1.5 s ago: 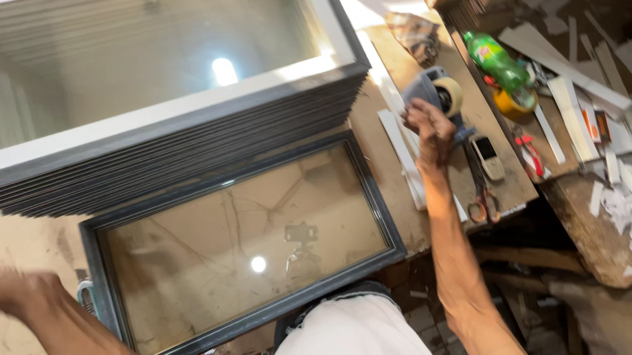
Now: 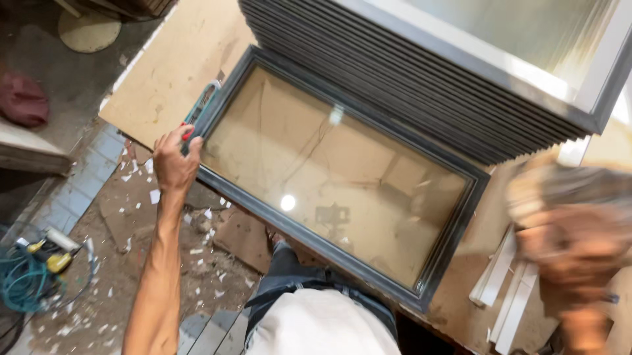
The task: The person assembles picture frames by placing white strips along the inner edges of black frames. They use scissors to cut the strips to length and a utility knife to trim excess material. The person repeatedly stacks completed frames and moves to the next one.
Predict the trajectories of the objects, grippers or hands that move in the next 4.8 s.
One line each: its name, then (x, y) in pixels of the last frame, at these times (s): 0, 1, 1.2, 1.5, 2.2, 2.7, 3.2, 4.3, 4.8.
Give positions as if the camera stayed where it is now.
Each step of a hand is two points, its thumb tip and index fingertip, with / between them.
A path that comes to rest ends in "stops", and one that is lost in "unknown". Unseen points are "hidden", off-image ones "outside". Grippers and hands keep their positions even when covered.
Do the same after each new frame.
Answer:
checked cloth rag: (568, 202) (255, 100) (248, 149) (427, 254) (353, 128) (267, 158) (514, 258) (572, 164) (572, 164)
left hand: (199, 141)/(191, 131) (202, 102)/(221, 96) (221, 108)/(232, 100) (228, 120)/(225, 106) (206, 112)/(208, 104) (223, 107)/(229, 97) (223, 111)/(218, 96) (461, 329)/(480, 324) outside
right hand: (504, 244)/(517, 231) (199, 140)/(219, 96) (205, 194)/(221, 152) (357, 247)/(399, 223) (318, 164)/(321, 113) (230, 206)/(242, 164) (567, 264)/(562, 251) outside outside

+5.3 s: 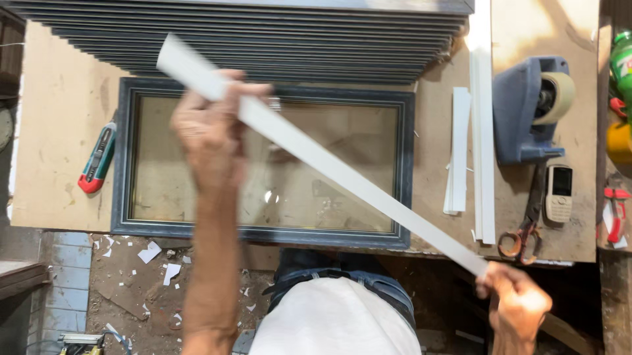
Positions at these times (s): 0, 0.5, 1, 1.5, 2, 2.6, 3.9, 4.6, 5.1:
long white strip: (326, 163) (281, 122) (273, 110) (278, 102) (271, 106) (270, 132) (282, 167) (325, 169) (357, 231)
long white strip: hidden hidden hidden hidden hidden hidden (497, 140) (495, 135) (450, 162)
long white strip: hidden hidden hidden hidden hidden hidden hidden (495, 135) (450, 162)
left hand: (231, 102)/(234, 91) (211, 133)/(191, 119) (204, 102)/(175, 83) (204, 98)/(166, 90) (294, 131)/(286, 111) (322, 162)/(324, 142) (359, 214)/(366, 209) (405, 202)/(410, 197) (433, 172)/(425, 178)
right hand: (492, 269)/(487, 266) (414, 135)/(426, 121) (474, 208)/(479, 200) (473, 219)/(479, 212) (374, 145)/(385, 125) (371, 163)/(373, 154) (495, 246)/(508, 246) (487, 244)/(482, 238) (385, 253)/(385, 252)

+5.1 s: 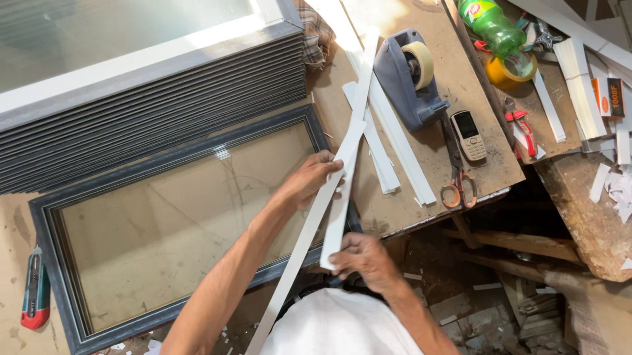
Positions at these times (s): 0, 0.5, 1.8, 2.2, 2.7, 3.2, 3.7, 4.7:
long white strip: (301, 247) (306, 190) (246, 183) (231, 169) (237, 123) (261, 136) (240, 200) (302, 176)
long white strip: (352, 148) (315, 175) (246, 183) (231, 169) (237, 123) (261, 136) (240, 200) (302, 176)
long white strip: (352, 148) (315, 175) (246, 183) (231, 169) (237, 123) (261, 136) (240, 200) (302, 176)
left hand: (343, 163)/(341, 170) (320, 165)/(320, 169) (305, 199)/(297, 179) (287, 193)/(282, 174) (287, 173)/(285, 164) (289, 181)/(304, 172) (243, 179)/(274, 193) (269, 226)/(281, 225)
right hand: (333, 256)/(335, 254) (330, 240)/(315, 223) (357, 258)/(287, 164) (321, 235)/(273, 162) (193, 121)/(169, 81) unknown

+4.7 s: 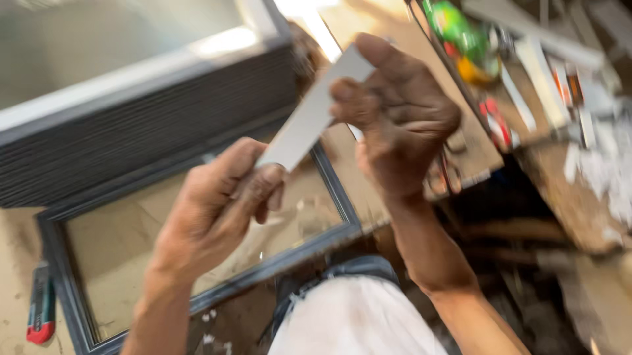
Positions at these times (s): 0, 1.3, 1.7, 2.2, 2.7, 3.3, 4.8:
large scissors with orange handles: (444, 170) (422, 174) (457, 219) (411, 184) (401, 187) (406, 207) (385, 248)
long white strip: (294, 138) (287, 256) (274, 256) (265, 258) (256, 264) (254, 268) (282, 255)
long white strip: (294, 138) (295, 246) (280, 245) (273, 246) (262, 251) (258, 256) (292, 243)
long white strip: (294, 138) (295, 246) (280, 245) (273, 246) (262, 251) (258, 256) (292, 243)
left hand: (271, 185)/(280, 189) (379, 218)/(373, 224) (371, 219)/(373, 211) (373, 240)/(376, 229) (375, 249)/(373, 222) (364, 226)/(360, 229) (359, 226)/(361, 233)
right hand: (351, 94)/(370, 59) (423, 199)/(435, 194) (466, 253)/(460, 251) (393, 233)/(397, 230) (383, 234)/(388, 233) (392, 260)/(399, 248) (388, 291)/(403, 278)

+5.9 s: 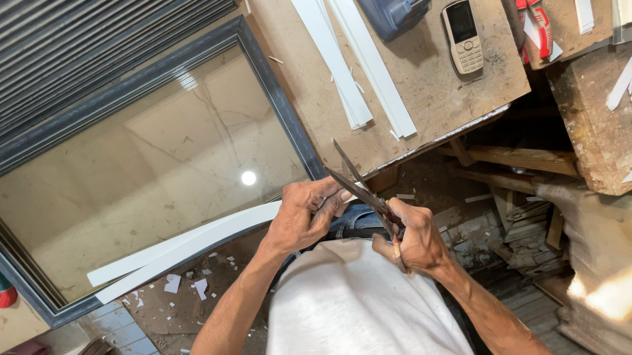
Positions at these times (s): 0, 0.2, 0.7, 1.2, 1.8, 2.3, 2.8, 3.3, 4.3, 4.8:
large scissors with orange handles: (375, 202) (373, 200) (453, 127) (451, 113) stops
long white strip: (225, 227) (223, 227) (225, 226) (214, 224) (372, 164) (352, 115) (349, 96) (258, 137) (97, 100) (79, 100)
long white strip: (225, 230) (223, 230) (222, 230) (201, 231) (364, 171) (348, 117) (311, 98) (311, 98) (311, 98) (316, 55)
long white strip: (225, 227) (222, 227) (222, 228) (201, 231) (364, 171) (348, 117) (311, 98) (311, 98) (311, 98) (317, 55)
left hand: (346, 193)/(355, 185) (347, 191)/(351, 192) (349, 192)/(346, 200) (358, 207)/(350, 210) (355, 181)/(364, 169) (332, 98)/(351, 97) (323, 101)/(350, 101) (166, 164)/(161, 151) (24, 156)/outside (31, 164)/outside
right hand: (377, 238)/(392, 225) (387, 231)/(396, 230) (441, 166)/(451, 162) (381, 202)/(376, 182) (526, 221)/(519, 221) (419, 237)/(416, 230) (406, 221)/(421, 201) (394, 158)/(391, 147) (319, 136)/(326, 125) (360, 175)/(381, 163)

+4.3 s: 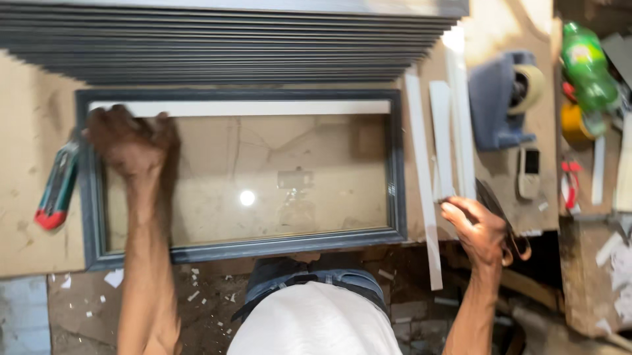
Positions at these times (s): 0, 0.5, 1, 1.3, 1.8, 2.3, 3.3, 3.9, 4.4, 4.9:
long white strip: (240, 107) (264, 112) stops
long white strip: (423, 177) (428, 145) (435, 162) (436, 163) (415, 212) (270, 228) (251, 239) (274, 244) stops
long white strip: (423, 177) (428, 145) (435, 162) (434, 167) stops
short white strip: hidden hidden hidden hidden hidden hidden (453, 130) (464, 136) (422, 186) (402, 175)
left hand: (158, 129)/(132, 126) (209, 146)/(176, 131) (420, 254)/(422, 234) (448, 257)/(440, 240) (437, 237)/(441, 236) (168, 236)/(137, 229) (150, 252)/(127, 248) (289, 217)/(281, 201) (420, 210)/(424, 203) (404, 191)/(395, 166)
right hand: (448, 209)/(452, 202) (440, 247)/(458, 243) (456, 261)/(471, 255) (458, 262)/(466, 260) (461, 307)/(458, 299) (386, 224)/(385, 216) (458, 193)/(473, 183) (470, 192)/(472, 196) (425, 241)/(417, 246) (413, 229)/(408, 233)

